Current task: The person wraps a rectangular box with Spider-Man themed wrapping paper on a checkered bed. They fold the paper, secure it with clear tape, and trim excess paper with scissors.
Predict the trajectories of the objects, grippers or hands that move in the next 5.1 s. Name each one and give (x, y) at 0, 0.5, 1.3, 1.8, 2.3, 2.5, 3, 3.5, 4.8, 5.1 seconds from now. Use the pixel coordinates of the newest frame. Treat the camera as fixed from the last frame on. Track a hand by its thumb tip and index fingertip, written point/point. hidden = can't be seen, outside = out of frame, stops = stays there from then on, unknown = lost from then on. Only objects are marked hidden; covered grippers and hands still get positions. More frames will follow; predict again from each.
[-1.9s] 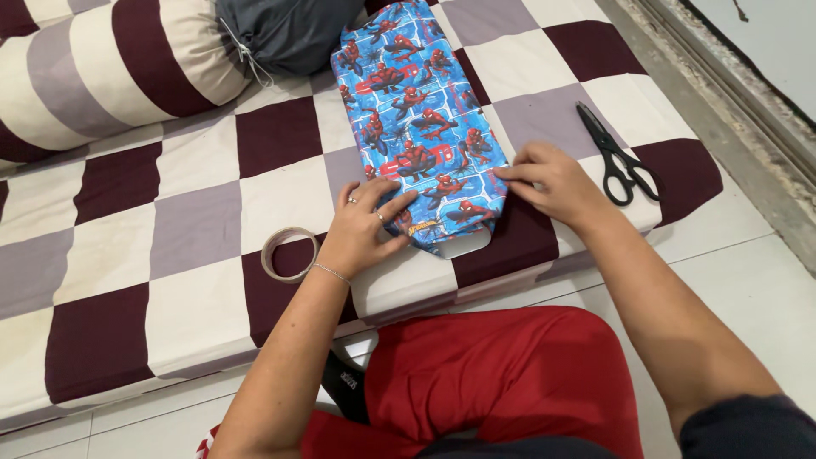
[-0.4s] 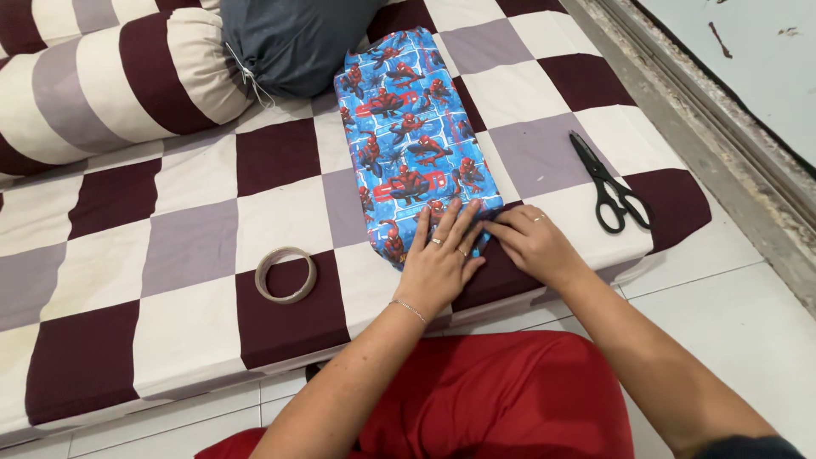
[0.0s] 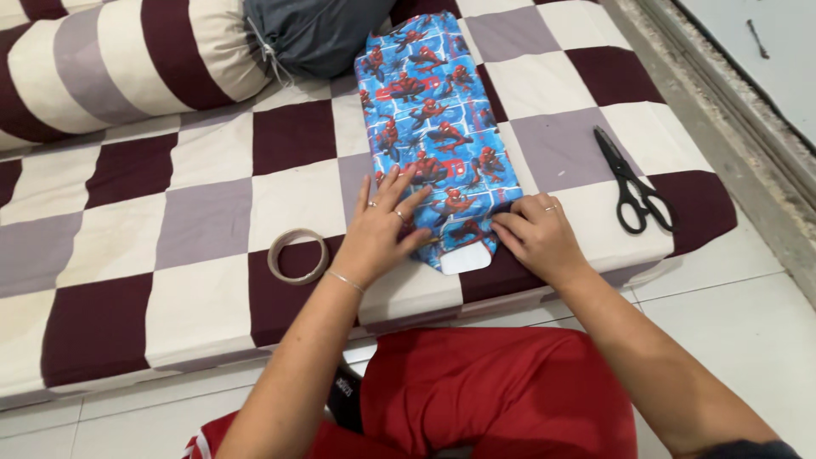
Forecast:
box in Spider-Man wrapping paper: (433, 134) (423, 120) (424, 124) (424, 127) (430, 125) (427, 134) (423, 136) (430, 128) (430, 117) (431, 113)
left hand: (425, 235)/(426, 192) (417, 237)/(419, 189) (406, 222)/(451, 205) (418, 233)/(448, 223) (420, 236)/(428, 183) (434, 230)/(429, 191) (418, 221)/(446, 209) (414, 243)/(419, 236) (440, 215)/(446, 199) (441, 207)/(441, 196)
right hand: (496, 227)/(499, 221) (462, 227)/(458, 180) (471, 223)/(467, 192) (494, 220)/(474, 174) (439, 225)/(428, 200) (470, 227)/(451, 207) (495, 216)/(481, 180) (502, 233)/(493, 222) (485, 210)/(490, 205) (461, 217)/(470, 189)

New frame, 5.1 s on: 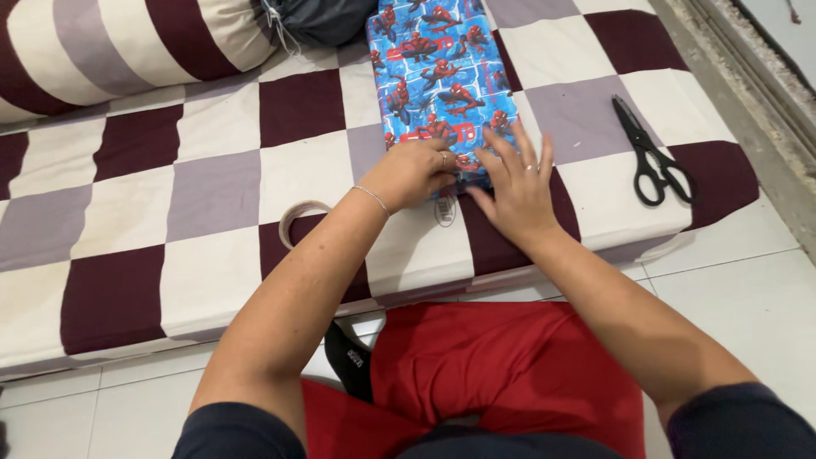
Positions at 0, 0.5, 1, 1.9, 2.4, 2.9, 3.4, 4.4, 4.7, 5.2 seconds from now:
box in Spider-Man wrapping paper: (442, 83) (441, 101) (441, 96) (437, 88) (438, 86) (440, 88) (442, 79) (440, 86) (438, 95) (438, 97)
left hand: (451, 183)/(451, 172) (397, 212)/(418, 169) (415, 227)/(421, 172) (447, 195)/(425, 162) (449, 174)/(450, 161) (459, 187)/(454, 161) (439, 184)/(455, 162) (441, 199)/(440, 151) (414, 215)/(431, 147) (400, 201)/(423, 152)
right hand: (471, 193)/(482, 164) (488, 213)/(485, 212) (488, 194)/(490, 189) (497, 187)/(494, 149) (477, 178)/(492, 149) (481, 167)/(491, 151) (479, 200)/(461, 174) (459, 206)/(458, 148) (463, 197)/(449, 156) (498, 193)/(479, 150)

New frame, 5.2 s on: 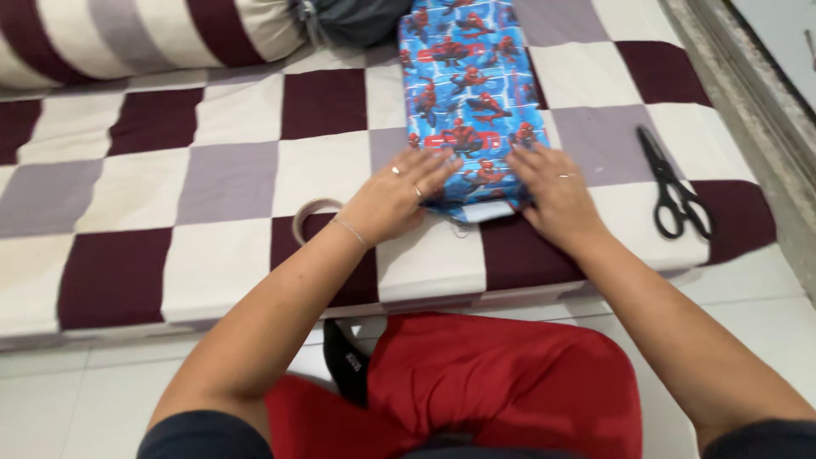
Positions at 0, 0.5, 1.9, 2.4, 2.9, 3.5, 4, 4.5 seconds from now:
roll of clear tape: (321, 223) (327, 226) (467, 362) (468, 357) (480, 365) (495, 360) (476, 340) (449, 310)
left hand: (424, 200)/(455, 153) (351, 257)/(306, 182) (465, 424)/(432, 285) (467, 397)/(442, 301) (490, 412)/(502, 340) (510, 369)/(521, 301) (491, 342)/(509, 267) (461, 306)/(480, 218)
right hand: (521, 202)/(509, 157) (512, 262)/(571, 190) (504, 412)/(519, 345) (510, 399)/(524, 358) (519, 372)/(527, 359) (544, 307)/(558, 305) (698, 212)/(721, 192) (686, 229)/(705, 191)

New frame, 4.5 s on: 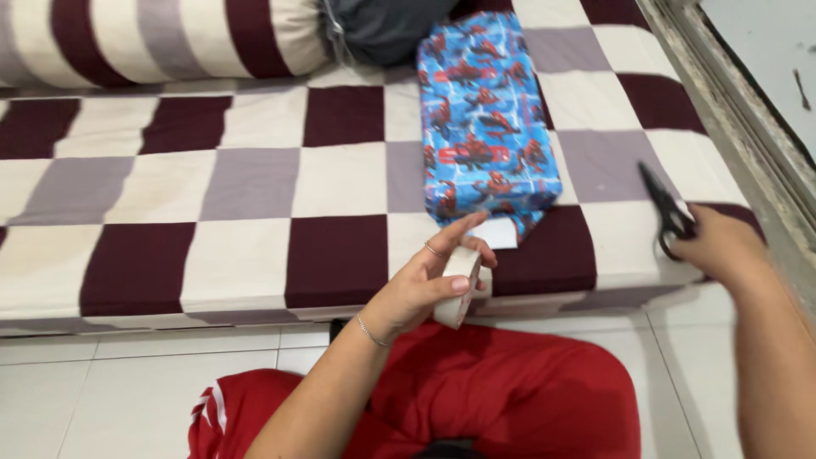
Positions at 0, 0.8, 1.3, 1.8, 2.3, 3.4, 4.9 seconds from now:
roll of clear tape: (456, 287) (461, 275) (346, 232) stops
black scissors: (668, 212) (562, 270) (673, 203) stops
left hand: (467, 284)/(486, 214) (476, 280)/(490, 193) (390, 243)/(390, 185) (485, 301)/(519, 238) (486, 277)/(525, 228) (448, 212)/(469, 205) (469, 212)/(496, 200)
right hand: (671, 248)/(688, 214) (581, 317)/(569, 277) (657, 232)/(676, 211) (522, 243)/(510, 236) (525, 249)/(524, 244) (523, 221)/(513, 205) (526, 193)/(541, 154)

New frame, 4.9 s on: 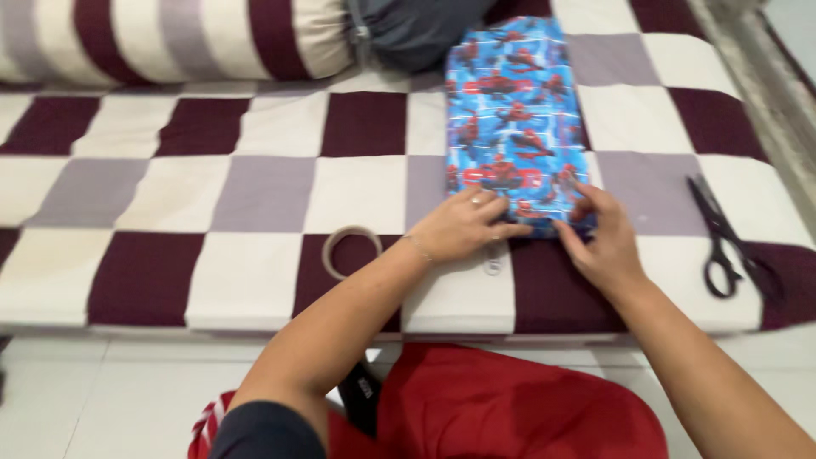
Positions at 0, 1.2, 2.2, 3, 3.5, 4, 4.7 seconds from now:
left hand: (495, 239)/(526, 229) (508, 219)/(499, 212) (502, 228)/(513, 216) (498, 256)/(515, 224) (491, 257)/(509, 220) (491, 259)/(504, 218) (487, 260)/(502, 219)
right hand: (559, 222)/(581, 184) (546, 247)/(548, 197) (543, 213)/(548, 171) (535, 229)/(541, 176) (542, 225)/(545, 224) (515, 220)/(525, 215) (518, 227)/(528, 217)

